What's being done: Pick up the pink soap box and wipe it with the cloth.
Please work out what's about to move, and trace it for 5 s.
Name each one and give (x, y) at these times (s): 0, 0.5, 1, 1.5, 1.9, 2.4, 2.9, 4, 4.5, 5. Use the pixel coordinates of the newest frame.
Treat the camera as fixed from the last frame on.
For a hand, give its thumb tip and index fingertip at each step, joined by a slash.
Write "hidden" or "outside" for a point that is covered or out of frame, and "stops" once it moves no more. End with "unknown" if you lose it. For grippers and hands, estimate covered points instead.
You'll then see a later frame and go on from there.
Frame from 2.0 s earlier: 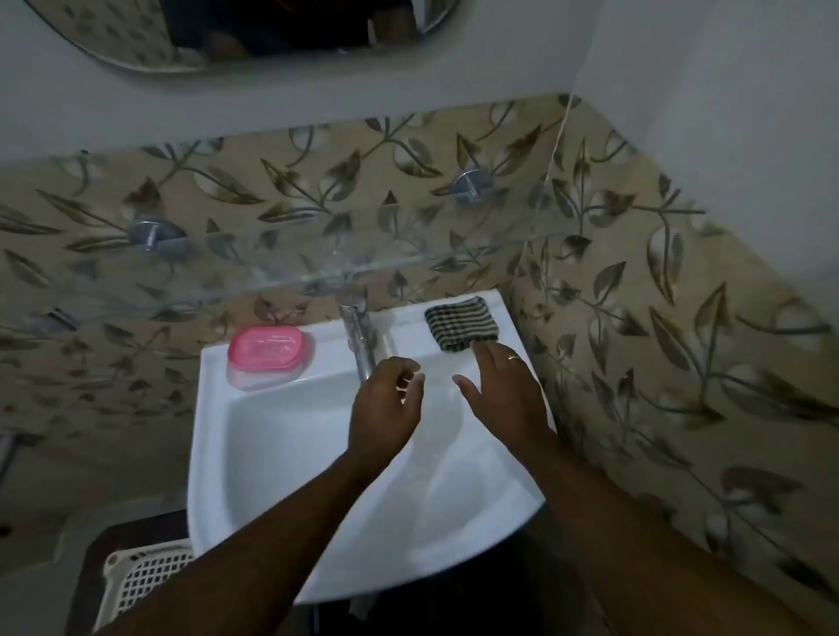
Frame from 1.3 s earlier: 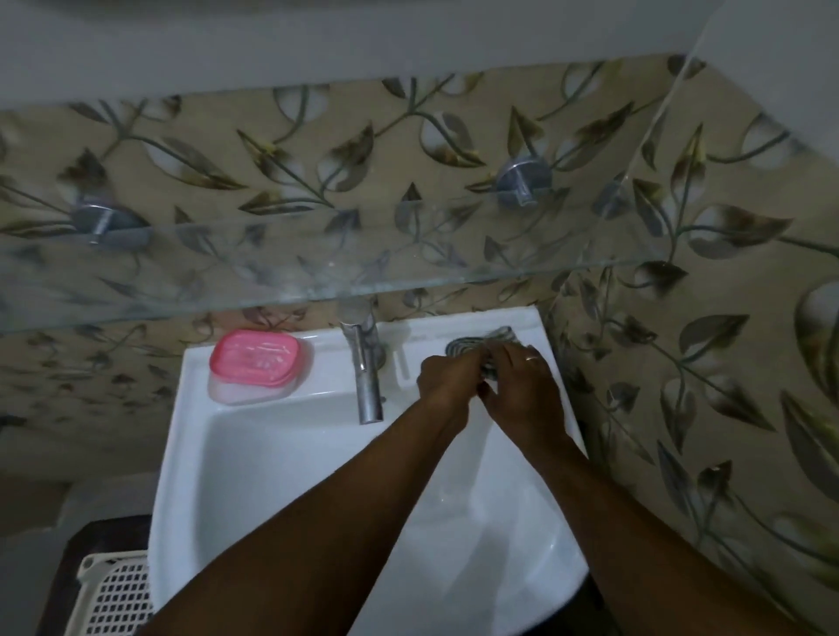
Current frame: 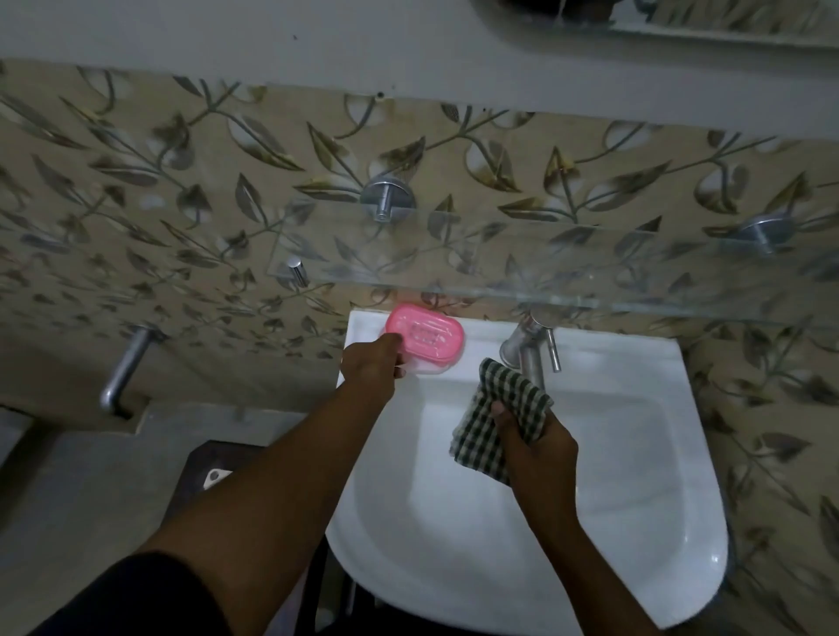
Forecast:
pink soap box tray: (425, 334) (443, 377) (447, 457) (459, 451) (467, 451) (474, 448) (463, 444) (492, 413) (504, 407) (506, 418)
green checkered cloth: (498, 420) (527, 430) (536, 485) (505, 485) (524, 492) (516, 462) (502, 485) (571, 488) (555, 498) (572, 502)
left hand: (403, 336)/(399, 349) (412, 356)/(400, 372) (441, 405)/(481, 406) (432, 367)/(505, 393) (443, 366)/(515, 400) (458, 365)/(531, 410) (457, 361)/(515, 395) (473, 344)/(512, 352) (478, 341)/(522, 354) (475, 344)/(529, 361)
right hand: (497, 407)/(505, 397) (524, 402)/(526, 403) (519, 450)/(520, 425) (478, 433)/(498, 423) (491, 445)/(508, 435) (491, 431)/(504, 422) (475, 441)/(480, 415) (540, 456)/(569, 457) (523, 472)/(549, 462) (545, 476)/(578, 488)

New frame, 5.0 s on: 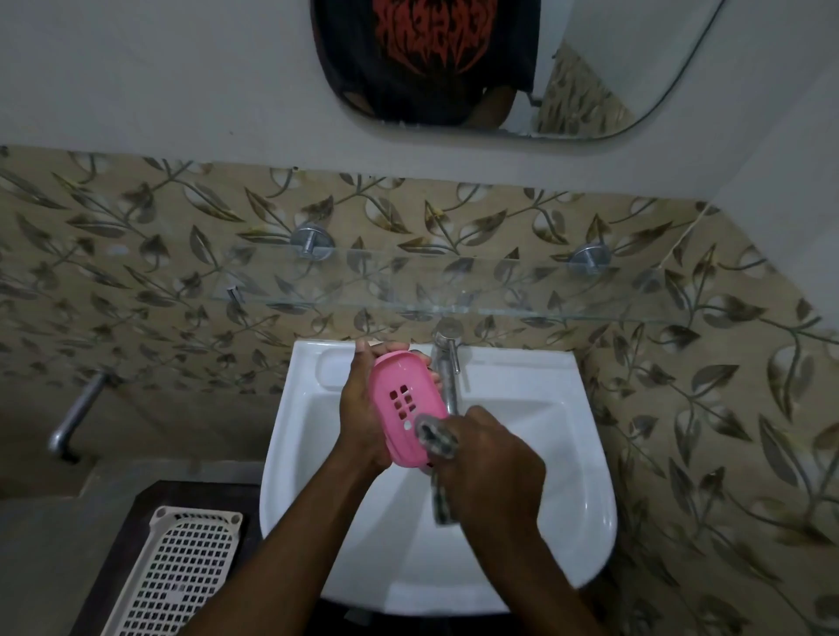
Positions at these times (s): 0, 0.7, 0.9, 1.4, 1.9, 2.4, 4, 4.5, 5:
pink soap box tray: (406, 404) (401, 405) (404, 423) (407, 389) (405, 441) (401, 438) (399, 400) (410, 388) (413, 417)
green checkered cloth: (438, 449) (422, 448) (426, 407) (399, 425) (426, 420) (419, 410) (456, 478) (458, 477) (460, 375)
left hand: (370, 340)/(416, 354) (367, 341)/(422, 362) (386, 352)/(443, 380) (379, 361)/(432, 387) (392, 366)/(437, 394) (397, 369)/(438, 391) (359, 349)/(398, 363) (406, 361)/(434, 368) (421, 371)/(443, 377)
right hand: (426, 437)/(449, 443) (406, 425)/(425, 416) (419, 389)/(435, 385) (390, 407)/(402, 398) (416, 408)/(431, 408) (416, 390)/(426, 390) (418, 464)/(443, 435) (422, 459)/(445, 445) (441, 362)/(439, 326)

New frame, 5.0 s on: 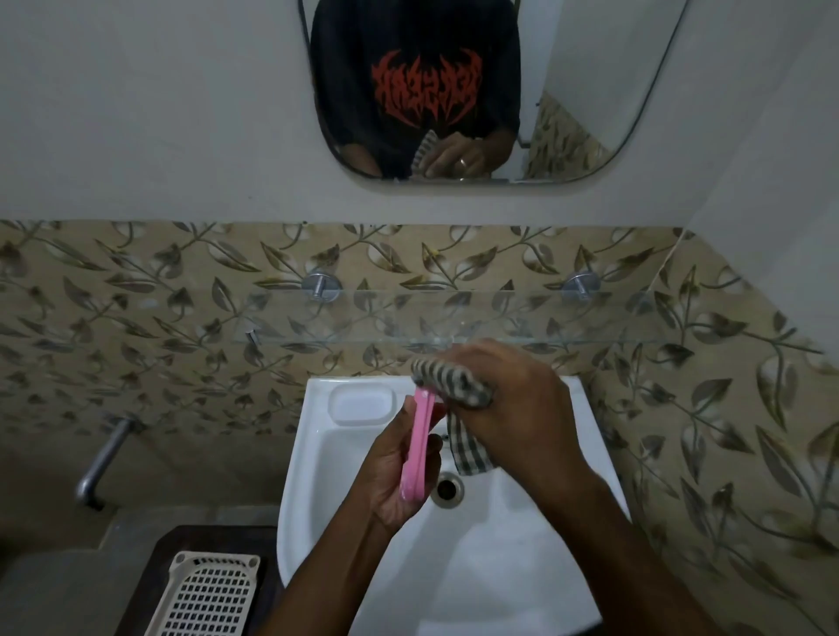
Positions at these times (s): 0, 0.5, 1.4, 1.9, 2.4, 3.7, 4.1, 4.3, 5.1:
pink soap box tray: (418, 443) (418, 434) hidden hidden (435, 316) (440, 402) (464, 424) (454, 421) (475, 378)
green checkered cloth: (456, 399) (446, 395) (414, 440) (404, 456) (442, 404) (535, 436) (529, 440) (504, 447) (558, 437)
right hand: (438, 388)/(435, 355) (427, 395)/(426, 365) (404, 432)/(398, 404) (407, 423)/(406, 400) (424, 375)/(452, 349) (513, 392)/(511, 380) (513, 398)/(512, 391) (481, 423)/(482, 394) (536, 409)/(540, 389)

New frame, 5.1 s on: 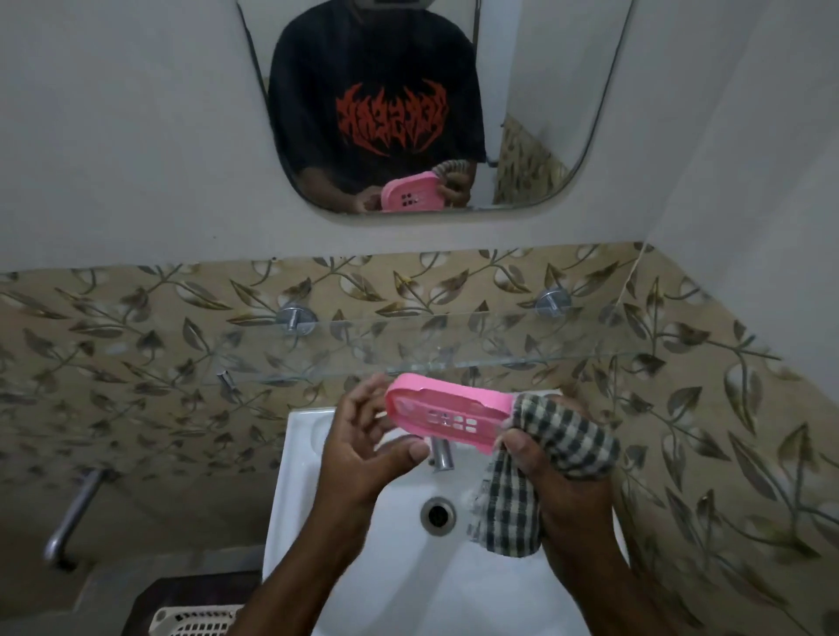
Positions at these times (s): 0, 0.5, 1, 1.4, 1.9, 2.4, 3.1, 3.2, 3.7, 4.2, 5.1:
pink soap box tray: (450, 410) (425, 435) (423, 441) (425, 442) (426, 448) (436, 446) (438, 454) (453, 457) (441, 466) (425, 507) (417, 498)
green checkered cloth: (535, 466) (525, 486) (510, 484) (502, 488) (471, 479) (486, 479) (498, 482) (511, 483) (505, 491) (485, 502) (438, 492)
left hand: (436, 447)/(392, 374) (451, 461)/(424, 421) (456, 458)/(430, 433) (452, 456)/(430, 450) (428, 442)/(432, 456) (419, 458)/(423, 459) (393, 481)/(418, 464) (393, 485)/(422, 465) (459, 475)/(442, 445) (379, 439)/(436, 429) (389, 407)/(455, 431)
right hand: (509, 441)/(515, 416) (510, 449)/(510, 453) (494, 437)/(509, 430) (483, 440)/(500, 441) (456, 458)/(471, 423) (464, 451)/(482, 426) (481, 462)/(481, 438) (507, 454)/(498, 432) (491, 447)/(494, 446) (472, 460)/(487, 457) (408, 474)/(421, 454)

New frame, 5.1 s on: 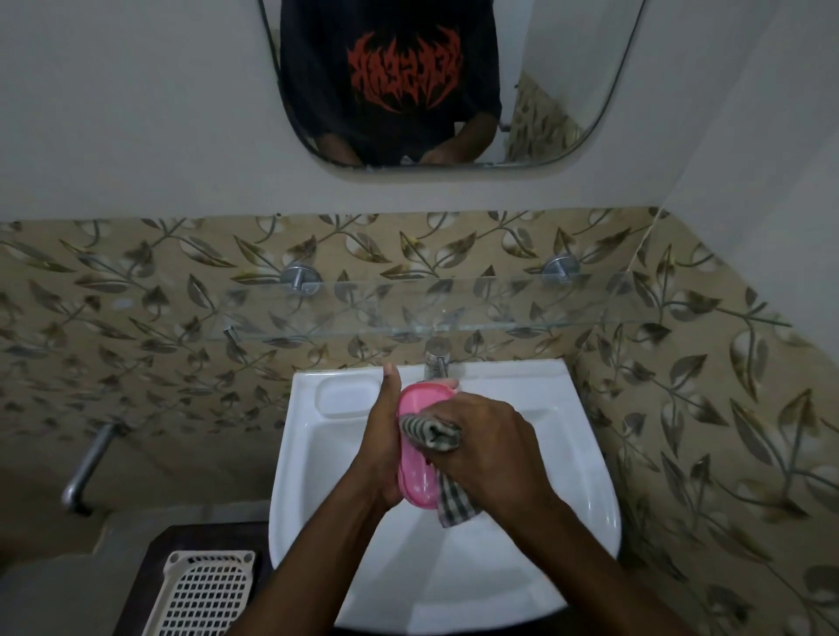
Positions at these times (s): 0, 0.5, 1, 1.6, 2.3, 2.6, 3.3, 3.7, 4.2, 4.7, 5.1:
pink soap box tray: (418, 452) (432, 468) (432, 471) (424, 418) (416, 435) (409, 414) (412, 410) (419, 406) (436, 399) (436, 416) (442, 410)
green checkered cloth: (439, 446) (446, 430) (442, 437) (421, 493) (429, 429) (424, 493) (457, 455) (470, 478) (474, 456) (467, 470) (475, 394)
left hand: (392, 365)/(457, 391) (418, 373)/(472, 409) (425, 377)/(470, 407) (413, 351)/(452, 386) (419, 356)/(451, 385) (402, 353)/(435, 375) (379, 353)/(428, 359) (384, 344)/(443, 351) (446, 386)/(436, 382) (445, 400)/(437, 404) (454, 398)/(446, 397)
right hand: (410, 429)/(423, 410) (427, 422)/(429, 406) (432, 436)/(433, 419) (413, 486)/(400, 465) (411, 431)/(417, 408) (414, 483)/(406, 464) (436, 432)/(456, 439) (444, 435)/(455, 437) (464, 453)/(461, 437) (448, 462)/(451, 447) (469, 390)/(470, 375)

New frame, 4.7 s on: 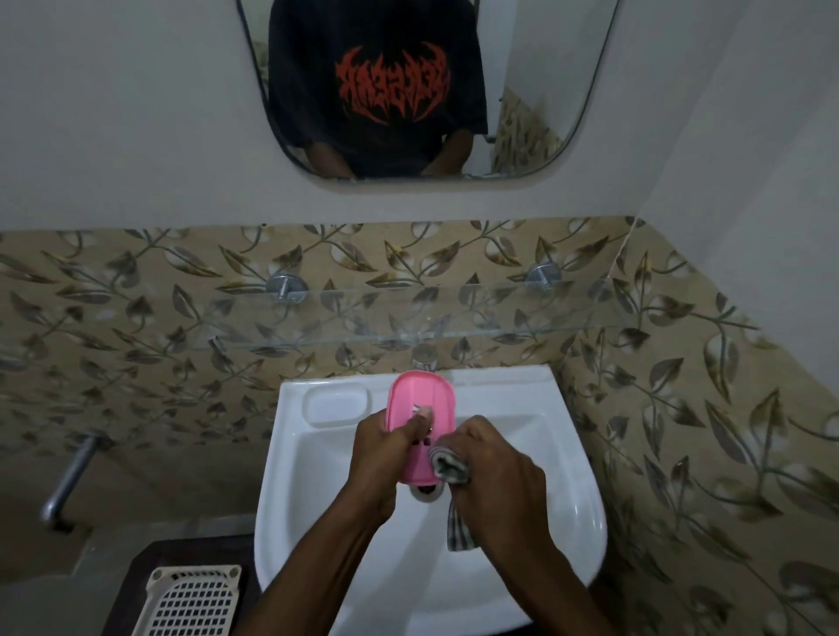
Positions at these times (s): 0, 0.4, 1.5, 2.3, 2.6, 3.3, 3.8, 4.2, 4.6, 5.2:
pink soap box tray: (421, 422) (426, 416) (433, 430) (421, 422) (419, 409) (426, 412) (433, 414) (434, 419) (468, 435) (524, 432)
green checkered cloth: (451, 475) (458, 400) (468, 404) (471, 456) (445, 473) (431, 480) (429, 480) (508, 486) (514, 497) (542, 488)
left hand: (429, 406)/(421, 410) (438, 404)/(431, 403) (448, 421)/(429, 399) (432, 408)/(414, 397) (426, 397)/(415, 395) (434, 412)/(444, 414) (436, 415)/(454, 421) (445, 417)/(447, 405) (425, 411)/(446, 414) (494, 416)/(499, 425)
right hand: (432, 467)/(435, 453) (452, 396)/(453, 381) (457, 389)/(468, 380) (456, 414)/(472, 433) (426, 478)/(446, 458) (419, 468)/(428, 453) (422, 464)/(416, 451) (489, 448)/(484, 442) (515, 487)/(491, 474) (555, 476)/(533, 471)

